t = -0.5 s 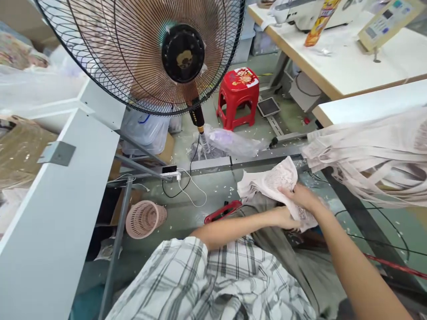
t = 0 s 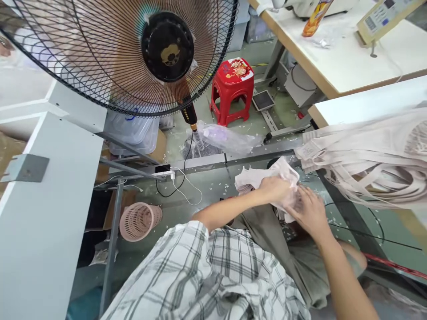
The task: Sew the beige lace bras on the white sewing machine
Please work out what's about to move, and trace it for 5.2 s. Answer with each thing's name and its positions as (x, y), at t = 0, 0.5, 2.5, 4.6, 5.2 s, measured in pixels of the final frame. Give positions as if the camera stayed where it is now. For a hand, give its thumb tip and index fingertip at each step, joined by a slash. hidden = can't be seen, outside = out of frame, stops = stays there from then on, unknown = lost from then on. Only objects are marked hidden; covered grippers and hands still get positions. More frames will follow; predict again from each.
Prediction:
beige lace bra: (284, 182) outside outside outside outside
small stack of beige lace bras: (252, 180) (351, 198) stops
left hand: (297, 191)/(292, 193) outside outside outside outside
right hand: (285, 202)/(292, 194) outside unknown

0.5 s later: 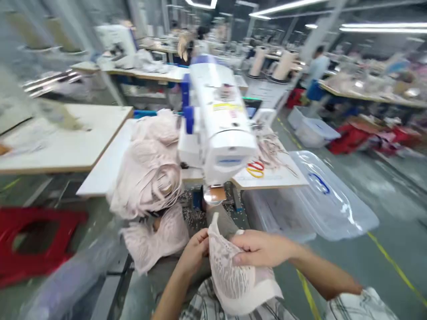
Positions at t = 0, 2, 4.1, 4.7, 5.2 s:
beige lace bra: (237, 271) (221, 209) (226, 216) (229, 204) (230, 204)
left hand: (217, 235)/(216, 242) (217, 199)/(216, 195) stops

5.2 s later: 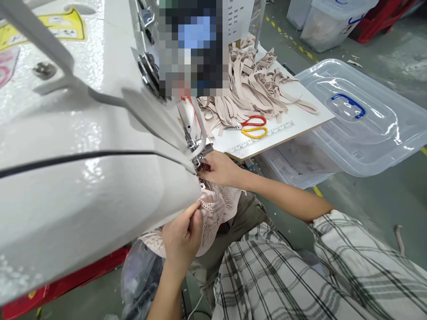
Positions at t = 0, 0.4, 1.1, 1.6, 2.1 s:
beige lace bra: (216, 212) (216, 207) (223, 201) (228, 197) (214, 211)
left hand: (195, 211)/(199, 203) (200, 215)/(189, 206) (218, 213)/(210, 191) (219, 212)/(206, 193) (184, 208)/(191, 206)

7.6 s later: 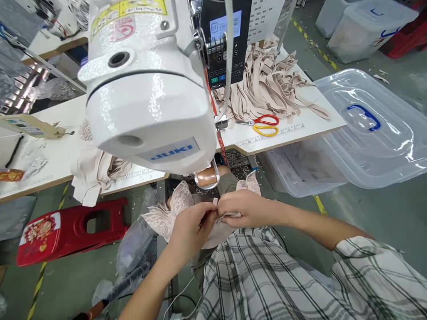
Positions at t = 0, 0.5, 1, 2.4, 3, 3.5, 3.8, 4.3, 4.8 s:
beige lace bra: (227, 220) (233, 224) (228, 222) (223, 209) (217, 192) (214, 194) (211, 191) (218, 188) (219, 190)
left hand: (210, 210)/(217, 212) (211, 215)/(217, 218) (211, 208)/(209, 211) (211, 200)/(215, 198) (198, 190)/(205, 184) (196, 187)/(203, 179) (192, 187)/(204, 180) (202, 185)/(205, 177) (202, 188)/(206, 173)
right hand: (223, 218)/(220, 222) (223, 219)/(224, 226) (217, 216)/(215, 223) (219, 201)/(217, 207) (211, 175)/(212, 183) (209, 175)/(206, 176) (214, 178)/(206, 175) (216, 169)/(207, 164) (210, 166)/(199, 160)

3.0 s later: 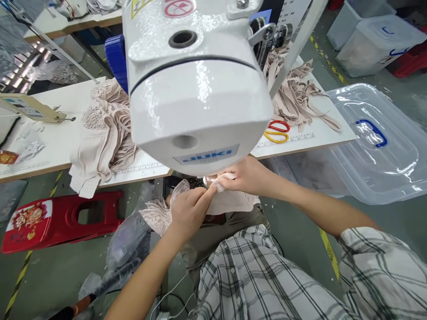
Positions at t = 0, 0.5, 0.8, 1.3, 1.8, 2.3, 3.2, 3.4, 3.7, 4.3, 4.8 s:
beige lace bra: (228, 197) (225, 198) (221, 195) (229, 193) (230, 195) (231, 198) (241, 212) (205, 233) (210, 208) (218, 205) (218, 216)
left hand: (208, 192)/(215, 187) (207, 190)/(214, 182) (202, 189)/(215, 183) (212, 188)/(216, 180) (211, 191)/(216, 175) (208, 187)/(215, 175) (219, 207)/(219, 213) (185, 212)/(188, 225) (183, 202)/(181, 207) (199, 201)/(204, 201) (199, 197)/(201, 207)
right hand: (223, 179)/(223, 186) (221, 179)/(217, 178) (225, 182)/(217, 178) (228, 173)/(219, 167) (221, 168)/(211, 161) (222, 169)/(212, 159) (225, 213)/(235, 219) (194, 231)/(194, 225) (190, 198)/(194, 200) (203, 201)/(201, 196) (217, 193)/(211, 194)

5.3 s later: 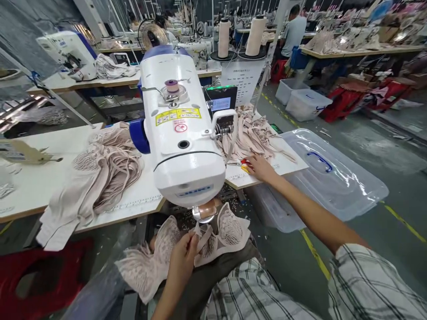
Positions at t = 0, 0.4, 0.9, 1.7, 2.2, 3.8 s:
beige lace bra: (220, 236) (210, 235) (208, 237) (206, 237) (205, 235) (220, 228)
red and yellow scissors: (246, 165) (252, 206) (216, 240) (210, 243) (221, 245) (257, 159)
left hand: (198, 234)/(201, 238) (194, 229)/(199, 232) (194, 233)/(199, 239) (190, 228)/(193, 234) (185, 226)/(187, 235) (203, 235)/(205, 242)
right hand: (245, 166)/(241, 159) (249, 208)/(246, 200) (219, 245)/(214, 235) (214, 253)/(207, 237) (222, 251)/(217, 235) unknown

